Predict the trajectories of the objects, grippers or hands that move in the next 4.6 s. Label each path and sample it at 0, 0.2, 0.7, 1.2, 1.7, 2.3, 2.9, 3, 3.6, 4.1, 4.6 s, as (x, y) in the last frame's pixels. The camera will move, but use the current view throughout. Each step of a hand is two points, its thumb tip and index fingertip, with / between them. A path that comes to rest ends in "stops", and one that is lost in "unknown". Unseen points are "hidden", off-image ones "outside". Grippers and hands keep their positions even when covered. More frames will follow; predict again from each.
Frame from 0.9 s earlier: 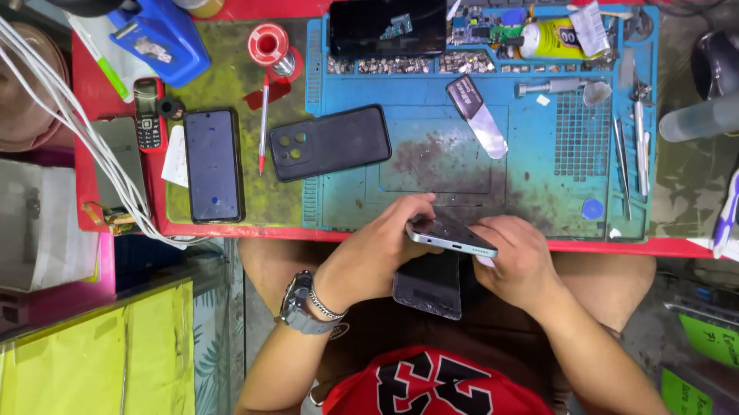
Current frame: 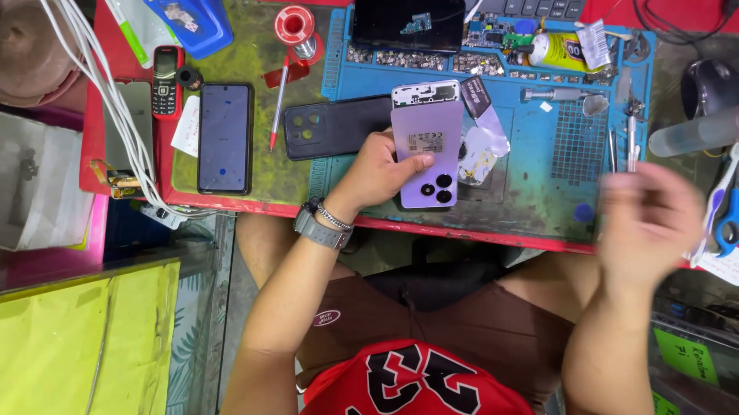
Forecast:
purple smartphone with loose screen: (426, 145) (432, 142) (421, 138) (434, 156) (423, 139) (424, 138) (442, 191) (443, 202) (440, 213) (437, 218) (441, 187)
translucent spray bottle with black nozzle: (697, 133) (697, 133) (732, 166) (526, 212) (472, 174) (470, 173) outside (738, 144) stops
thin clear plastic pry sheet: (477, 158) (477, 158) (477, 158) (477, 158) (477, 158) (477, 158) (490, 178) (492, 181) (505, 202) (489, 207) (478, 189)
left hand: (432, 157)/(439, 153) (437, 155)/(442, 148) (432, 156)/(435, 138) (435, 177)/(450, 167) (438, 166)/(444, 158) (444, 155)/(443, 154) (435, 208)/(449, 189) (442, 214)/(452, 194) (448, 209)/(452, 189) (448, 215)/(449, 189) (437, 216)/(445, 196)
right hand: (624, 178)/(638, 171) (735, 148)/outside (716, 166)/outside (503, 218)/(557, 143) (459, 197)/(473, 144) (456, 191)/(472, 141) (706, 153)/outside (729, 143)/outside (521, 215)/(540, 187) (477, 209)/(465, 202) (471, 193)/(471, 193)

